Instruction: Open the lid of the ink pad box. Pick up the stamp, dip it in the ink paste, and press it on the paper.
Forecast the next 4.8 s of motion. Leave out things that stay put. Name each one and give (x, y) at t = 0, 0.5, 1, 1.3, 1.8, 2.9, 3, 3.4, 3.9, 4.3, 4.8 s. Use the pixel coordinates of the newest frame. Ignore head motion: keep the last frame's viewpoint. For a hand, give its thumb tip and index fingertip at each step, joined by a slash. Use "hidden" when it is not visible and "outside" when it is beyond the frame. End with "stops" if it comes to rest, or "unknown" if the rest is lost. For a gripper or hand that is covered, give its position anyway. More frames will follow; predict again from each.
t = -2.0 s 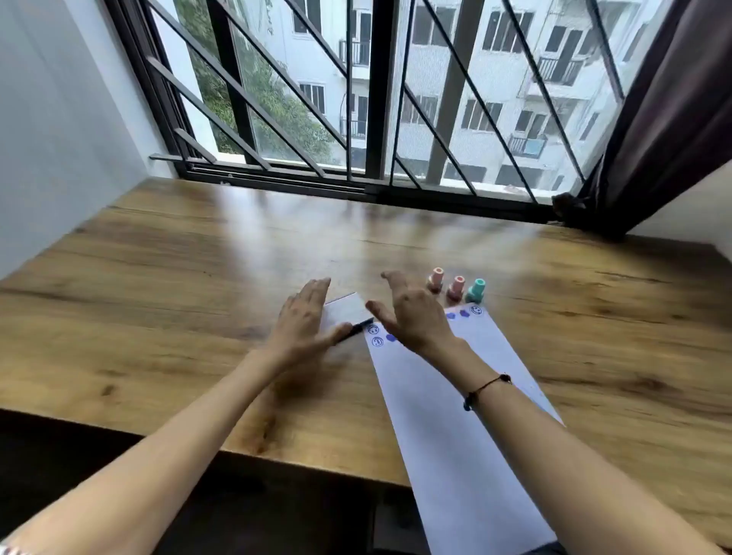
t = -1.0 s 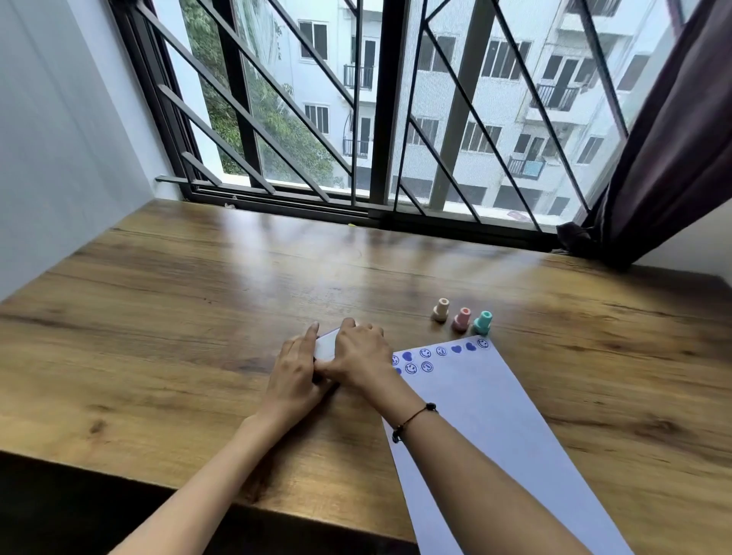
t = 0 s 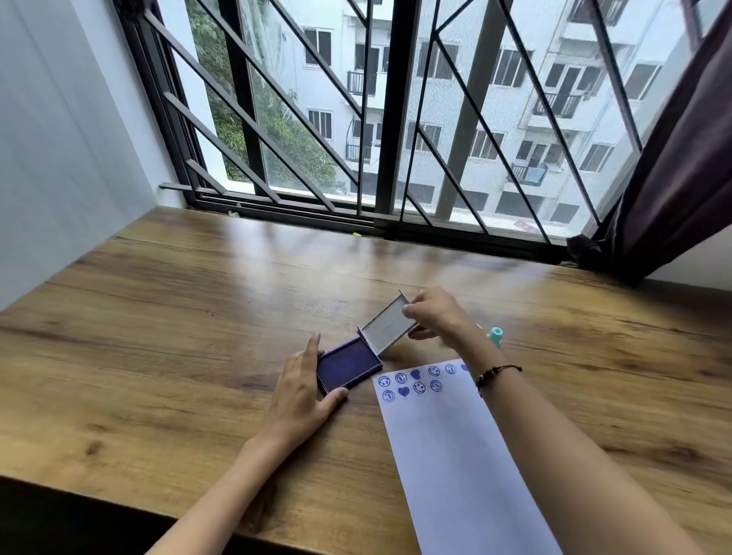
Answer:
beige stamp: hidden hidden hidden (440, 321) (370, 344) hidden hidden hidden (433, 359) (459, 388) (455, 385)
left hand: (345, 388)/(314, 327) (344, 389)/(315, 330) (346, 373)/(330, 338) (354, 365)/(348, 339) (359, 355)/(361, 334) (308, 377)/(312, 372) (312, 378)/(315, 372) (312, 379)/(315, 371) (402, 415)/(402, 397) (445, 421)/(442, 407) (444, 420)/(441, 406)
right hand: (409, 314)/(404, 316) (451, 301)/(439, 296) (455, 317)/(445, 312) (447, 312)/(445, 313) (377, 341)/(370, 344) (349, 362)/(340, 359) (348, 363)/(337, 360) (348, 364)/(338, 360) (427, 353)/(426, 347) (463, 379)/(457, 372) (457, 374)/(456, 370)

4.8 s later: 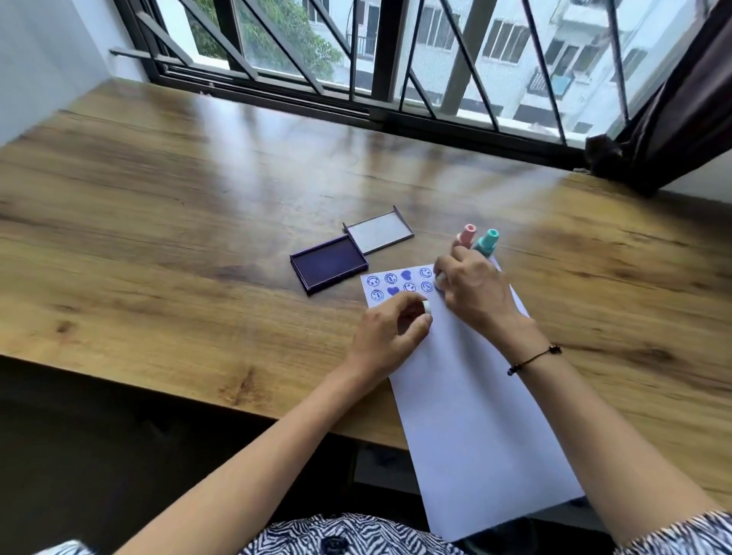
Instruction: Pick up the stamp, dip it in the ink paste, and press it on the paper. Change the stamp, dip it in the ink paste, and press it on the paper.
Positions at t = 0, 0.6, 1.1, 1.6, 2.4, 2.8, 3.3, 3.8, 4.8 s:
beige stamp: (441, 280) (438, 284) (440, 285) (455, 280) (427, 233) stops
pink stamp: (464, 237) (464, 237) (464, 237) (464, 237) (464, 237) (464, 237) (421, 221) (338, 244) (438, 261)
left hand: (427, 313)/(425, 301) (430, 313)/(427, 301) (430, 314)/(428, 303) (433, 299)/(437, 292) (401, 258)/(405, 255) (391, 259)/(391, 251) (397, 245)/(399, 238) (320, 251)/(328, 257) (295, 256)/(306, 265)
right hand: (446, 273)/(444, 269) (447, 275)/(438, 273) (446, 273)/(437, 273) (447, 279)/(451, 272) (435, 227)/(432, 219) (472, 225)/(464, 206) (412, 224)/(416, 220) (336, 241)/(335, 239) (328, 249)/(320, 251)

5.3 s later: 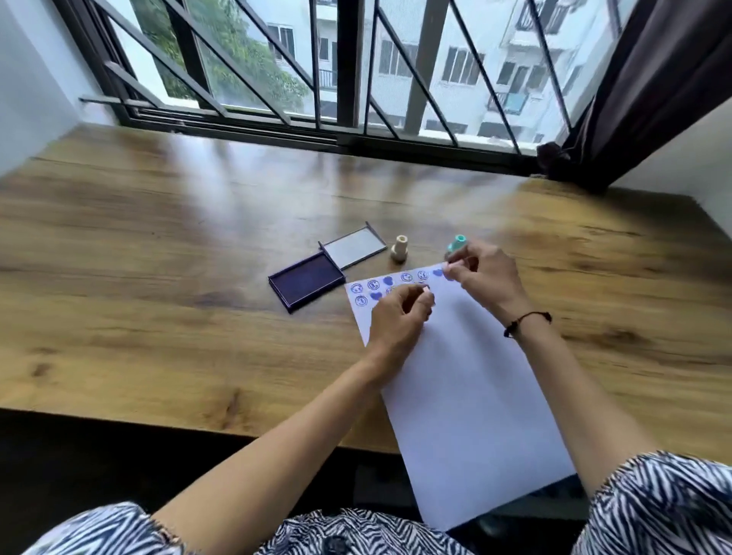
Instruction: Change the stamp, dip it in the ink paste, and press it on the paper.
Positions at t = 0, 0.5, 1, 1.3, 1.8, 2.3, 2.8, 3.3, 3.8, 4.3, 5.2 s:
pink stamp: (453, 271) (437, 284) (442, 284) (445, 285) (452, 285) (421, 278) (416, 251) stops
teal stamp: (456, 245) (456, 245) (456, 245) (456, 245) (456, 245) (456, 245) (456, 242) (455, 240) (353, 279) (302, 274) (393, 255)
left hand: (429, 292)/(436, 297) (422, 298)/(423, 297) (421, 298)/(421, 295) (423, 297)/(423, 295) (427, 288)/(435, 288) (413, 271)/(421, 281) (389, 268)/(396, 270) (395, 273)/(399, 271) (347, 283)/(350, 278) (296, 293)/(302, 293) (360, 282)/(365, 286)
right hand: (446, 269)/(446, 265) (438, 275)/(434, 273) (435, 279)/(428, 278) (435, 277)/(427, 277) (443, 284)/(448, 279) (415, 273)/(414, 273) (422, 240)/(420, 228) (451, 241)/(454, 239) (355, 281)/(350, 277) (307, 267)/(301, 268) (391, 259)/(386, 249)

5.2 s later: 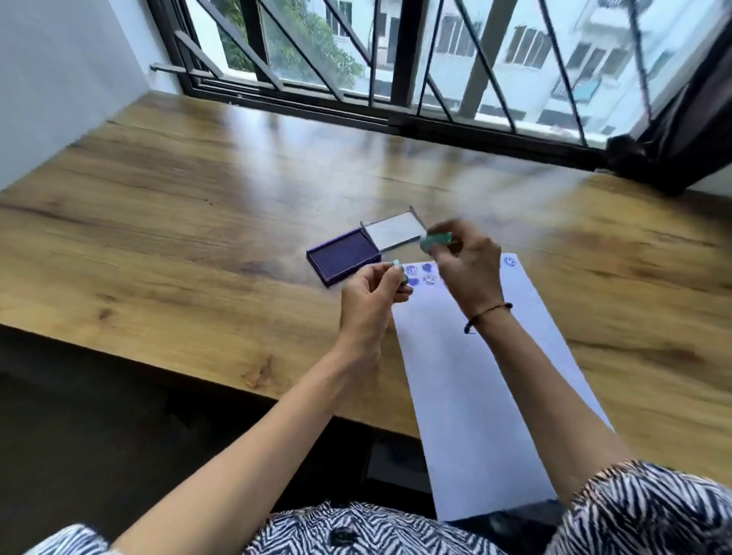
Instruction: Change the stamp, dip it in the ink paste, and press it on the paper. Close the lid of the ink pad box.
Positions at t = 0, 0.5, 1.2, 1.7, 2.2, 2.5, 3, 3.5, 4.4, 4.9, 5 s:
white ink pad lid: (393, 230) (393, 230) (393, 230) (393, 230) (393, 230) (393, 230) (393, 230) (406, 221) (391, 204) (342, 226) (342, 247)
teal stamp: (435, 241) (503, 266) (489, 269) (491, 271) (522, 277) (488, 279) (460, 268) (485, 227) (483, 233) stops
left hand: (398, 266)/(403, 270) (463, 288)/(465, 290) (462, 290)/(464, 288) (468, 293)/(470, 292) (470, 291)/(471, 286) (472, 286)/(478, 281) (445, 269)/(452, 277) (416, 228)/(406, 209) (398, 224)/(381, 177) (346, 277)/(300, 201) (337, 289)/(300, 213)
right hand: (432, 245)/(428, 235) (500, 268)/(495, 260) (500, 264)/(487, 264) (501, 268)/(489, 263) (513, 281)/(518, 272) (482, 282)/(485, 274) (456, 272)/(454, 265) (489, 225)/(488, 221) (419, 190)/(390, 230) (327, 236)/(355, 228) (327, 260)/(362, 238)

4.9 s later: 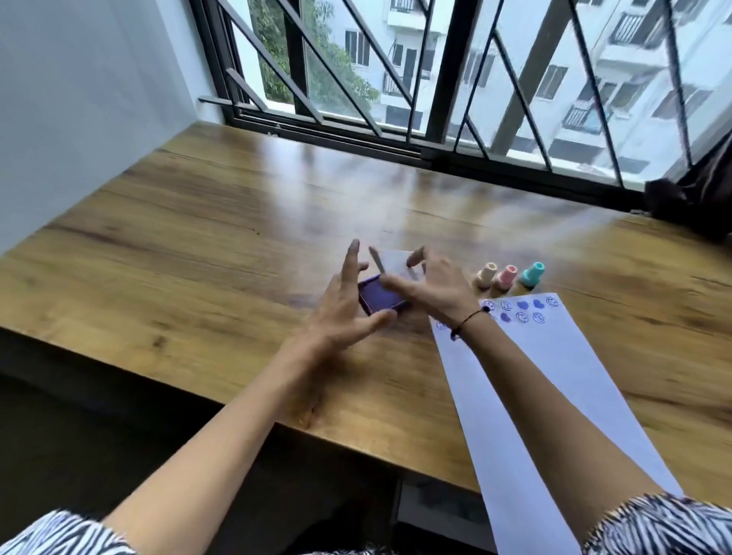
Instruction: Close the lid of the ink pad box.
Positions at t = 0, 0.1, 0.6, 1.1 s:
white ink pad lid: (397, 266) (392, 284) (387, 294) (390, 296)
left hand: (397, 315)/(354, 238) (385, 326)/(354, 250) (376, 320)/(348, 251) (378, 324)/(347, 252)
right hand: (381, 274)/(405, 266) (376, 296)/(409, 275) (370, 306)/(406, 279) (374, 310)/(405, 287)

